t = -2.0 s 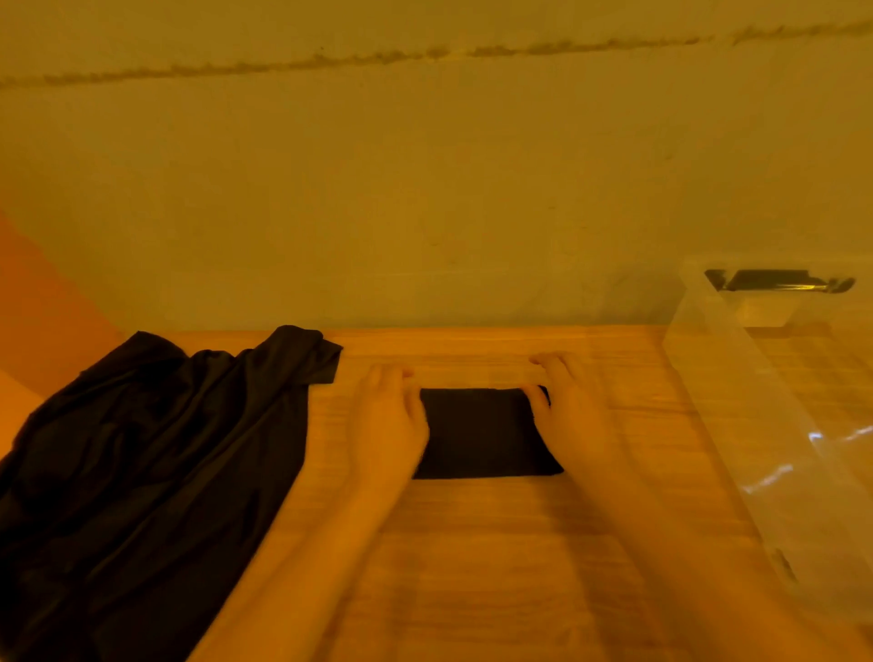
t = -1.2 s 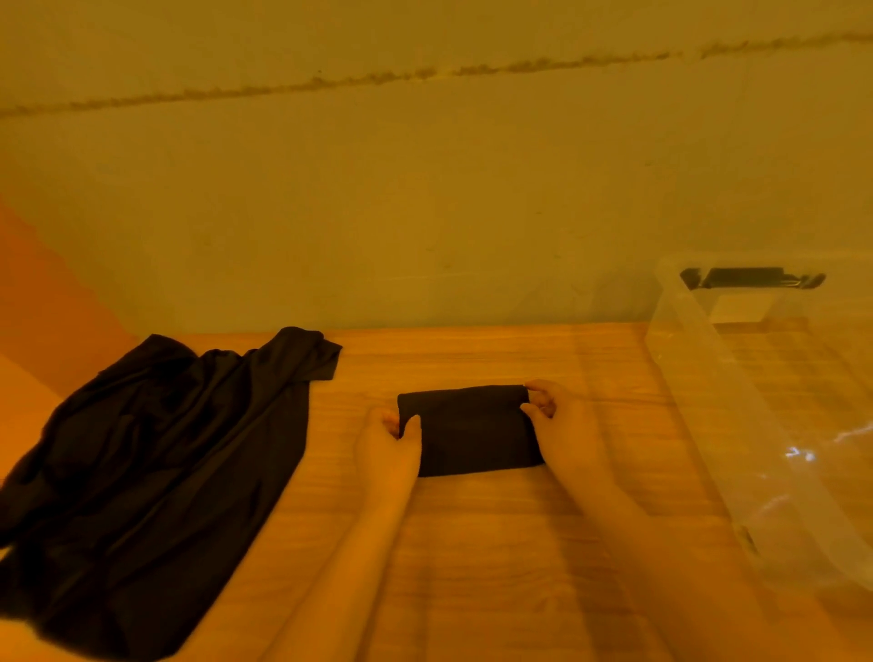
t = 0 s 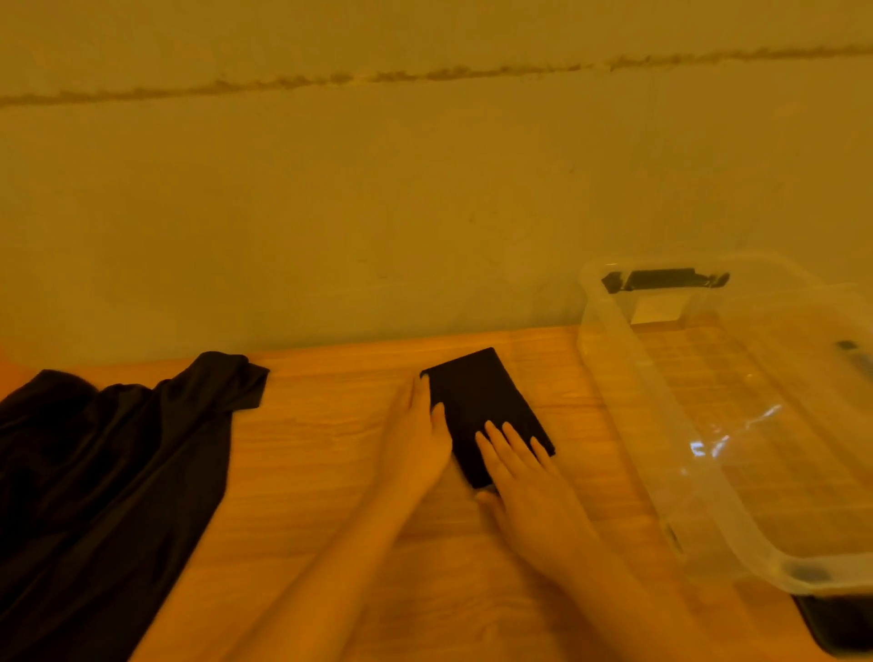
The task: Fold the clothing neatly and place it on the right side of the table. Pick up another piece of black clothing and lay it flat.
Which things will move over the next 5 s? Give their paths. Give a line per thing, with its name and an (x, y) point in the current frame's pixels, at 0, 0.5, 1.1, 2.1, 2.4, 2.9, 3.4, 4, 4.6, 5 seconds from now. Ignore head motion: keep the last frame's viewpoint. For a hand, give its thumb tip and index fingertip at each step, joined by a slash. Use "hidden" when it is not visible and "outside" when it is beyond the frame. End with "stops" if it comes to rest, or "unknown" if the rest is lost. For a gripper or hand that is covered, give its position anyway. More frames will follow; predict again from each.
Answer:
small folded black garment: (484, 407) (553, 381) (551, 353) stops
black sleeveless shirt: (82, 471) (82, 471) (82, 471) (151, 469) (137, 472) (199, 306) (383, 267) (408, 296) (380, 218) (378, 106)
left hand: (440, 398)/(421, 362) (526, 400)/(518, 362) (272, 473)/(250, 425) outside outside outside outside outside unknown
right hand: (479, 491)/(484, 464) (534, 417)/(550, 426) (375, 465)/(389, 394) (67, 430)/(72, 425) outside outside outside (365, 75)/(359, 62) outside unknown

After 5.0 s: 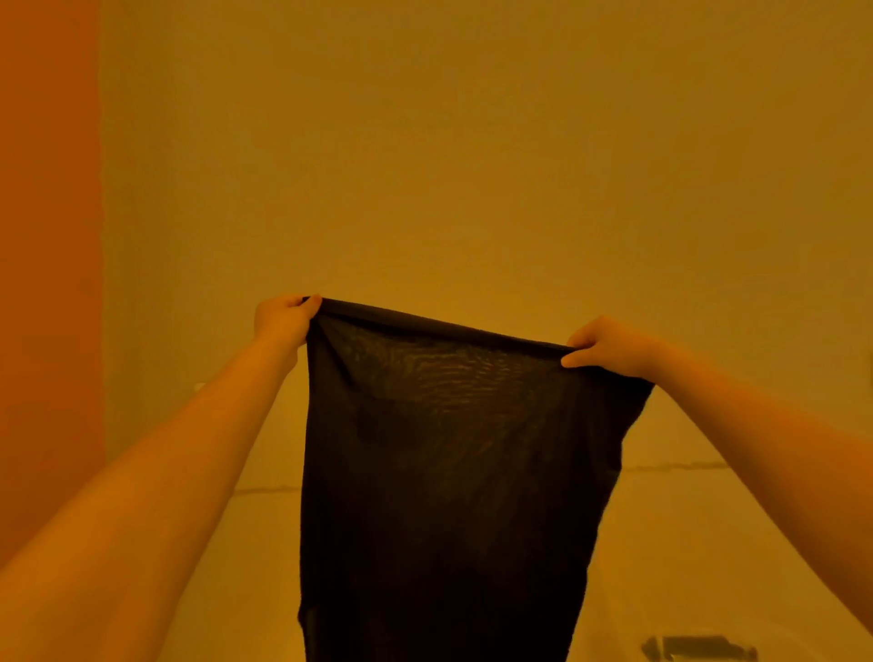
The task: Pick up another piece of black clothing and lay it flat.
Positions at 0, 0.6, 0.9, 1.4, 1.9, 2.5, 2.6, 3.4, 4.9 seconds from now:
black sleeveless shirt: (457, 498) (443, 492) (435, 518) (429, 506) (430, 533) (432, 457) (432, 471) outside outside
left hand: (317, 294)/(318, 297) (279, 319)/(274, 322) (272, 347)/(275, 345) (259, 361)/(264, 359) (272, 398)/(273, 402) (281, 311)/(280, 312) (268, 323)/(268, 325) outside outside
right hand: (560, 360)/(565, 370) (562, 344)/(578, 359) (553, 356)/(564, 362) (568, 349)/(574, 364) (572, 378)/(574, 380) (573, 292)/(574, 298) (580, 297)/(580, 304) outside outside

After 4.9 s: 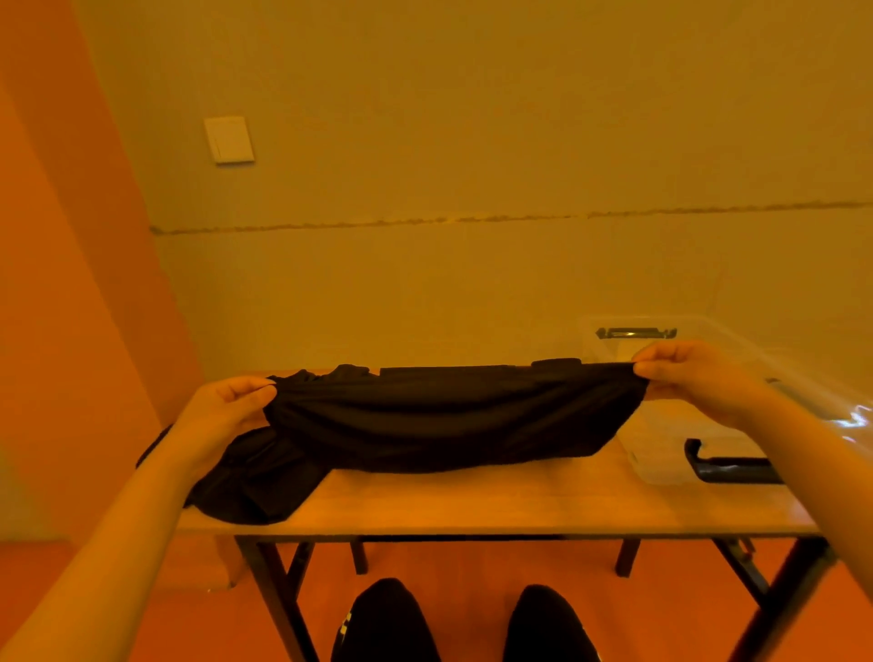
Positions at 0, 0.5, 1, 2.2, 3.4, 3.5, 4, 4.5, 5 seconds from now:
black sleeveless shirt: (457, 416) (464, 443) (461, 437) (456, 430) (439, 439) (449, 441) (446, 442) (448, 450) (444, 439)
left hand: (274, 393)/(288, 394) (268, 445)/(264, 441) (300, 379)/(313, 380) (412, 423)/(404, 409) (380, 401)/(375, 376) (414, 406)/(408, 382) (397, 408)/(390, 389) (404, 400)/(397, 379) (414, 396)/(400, 376)
right hand: (621, 381)/(626, 376) (704, 436)/(667, 428) (625, 367)/(614, 374) (498, 423)/(501, 398) (474, 404)/(478, 379) (477, 398)/(480, 375) (517, 379)/(525, 360) (479, 393)/(487, 372) (466, 402)/(472, 378)

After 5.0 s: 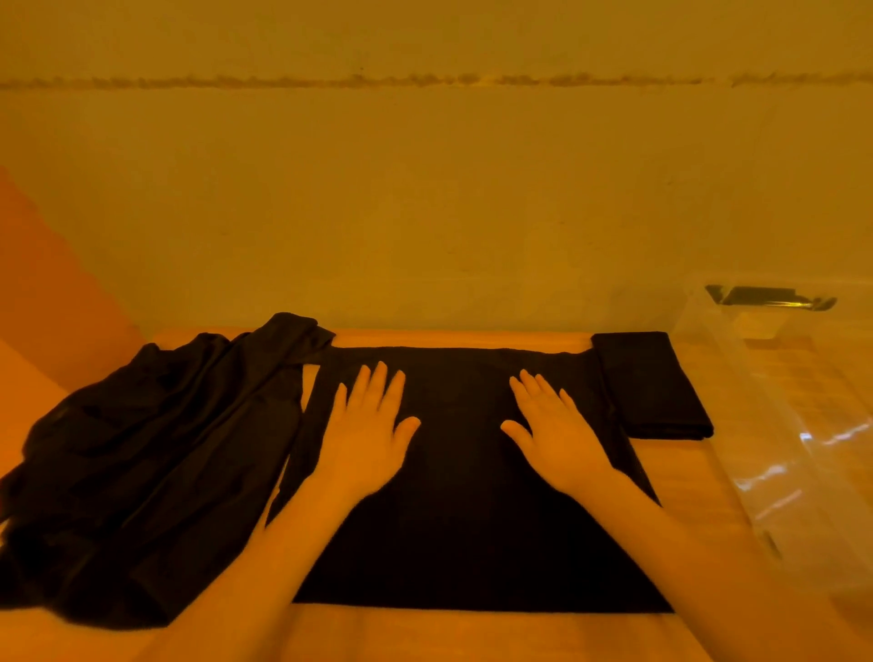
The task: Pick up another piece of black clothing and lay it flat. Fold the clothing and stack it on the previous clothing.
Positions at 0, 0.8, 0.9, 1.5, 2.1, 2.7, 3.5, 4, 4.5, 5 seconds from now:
black sleeveless shirt: (467, 478) (473, 525) (472, 522) (474, 505) (463, 530) (474, 558) outside (469, 536) (451, 460) (454, 464)
left hand: (421, 411)/(398, 365) (363, 586)/(319, 517) (370, 537)/(330, 474) (392, 402)/(379, 368) outside/(302, 584) (197, 601)/(209, 594) outside (179, 310)/(194, 310) (302, 323)/(297, 318) (388, 508)/(376, 485)
right hand: (501, 417)/(510, 371) (609, 584)/(622, 492) (594, 508)/(610, 446) (529, 402)/(538, 365) outside/(596, 575) (718, 629)/(715, 646) outside (739, 304)/(730, 316) (585, 322)/(581, 321) (555, 509)/(546, 444)

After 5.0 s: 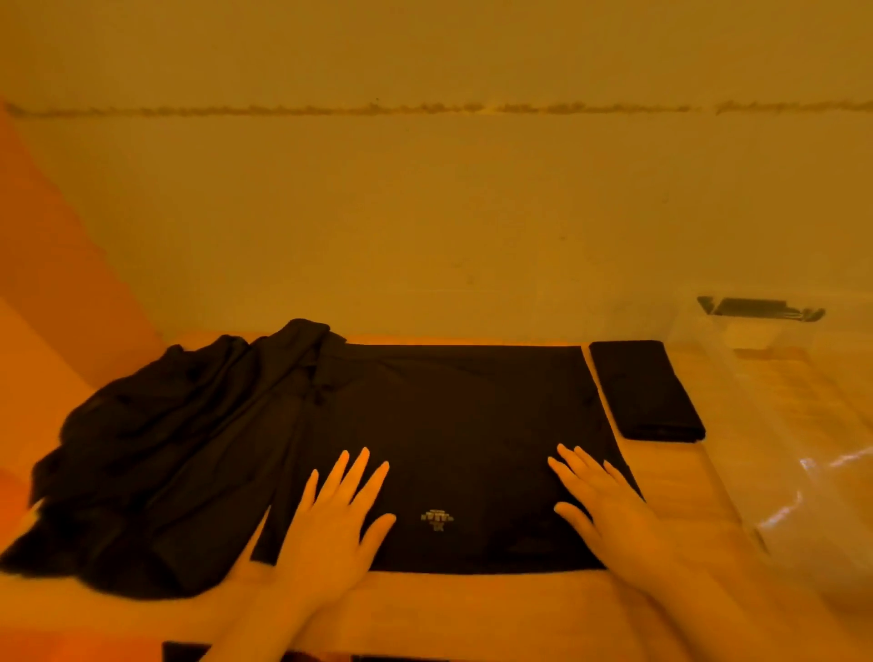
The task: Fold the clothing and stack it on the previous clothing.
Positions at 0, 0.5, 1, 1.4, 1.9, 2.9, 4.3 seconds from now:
black sleeveless shirt: (454, 457) (469, 510) (463, 545) (465, 540) (471, 461) (488, 494) (508, 467)
left hand: (391, 496)/(381, 478) (349, 656)/(344, 566) (286, 660)/(307, 657) (290, 584)/(257, 622) (336, 400)/(323, 409) (414, 456)/(415, 403) (451, 397)/(426, 365)
right hand: (548, 498)/(543, 441) (601, 660)/(584, 560) outside (638, 609)/(640, 623) (618, 401)/(607, 411) (463, 437)/(466, 383) (609, 503)/(610, 453)

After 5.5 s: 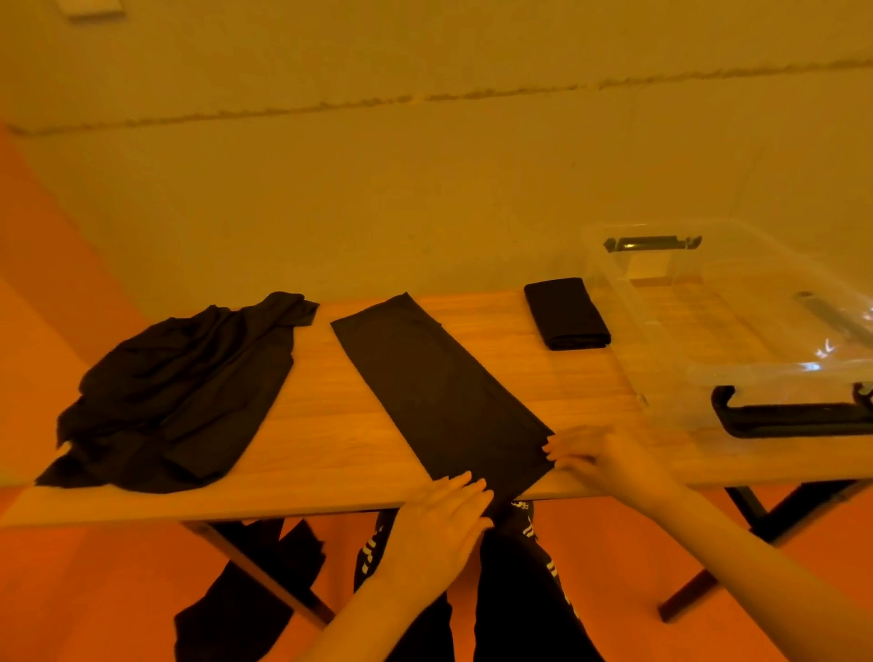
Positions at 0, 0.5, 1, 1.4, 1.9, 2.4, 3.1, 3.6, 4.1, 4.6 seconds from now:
black sleeveless shirt: (443, 396) (446, 394) (437, 394) (428, 380) (419, 360) (426, 372) (430, 389) (427, 387) (427, 391) (433, 396)
left hand: (498, 535)/(499, 525) (494, 522)/(506, 523) (461, 468)/(473, 461) (424, 406)/(435, 405) (466, 382)/(468, 391) (404, 362)/(409, 394) (347, 346)/(365, 375) (354, 318)/(361, 339) (418, 366)/(412, 348) (413, 361)/(395, 333)
right hand: (554, 469)/(547, 465) (565, 458)/(555, 458) (539, 493)/(534, 482) (508, 426)/(506, 417) (465, 418)/(468, 385) (502, 400)/(496, 399) (479, 335)/(469, 347) (450, 306)/(453, 313) (429, 371)/(427, 344) (424, 345)/(428, 320)

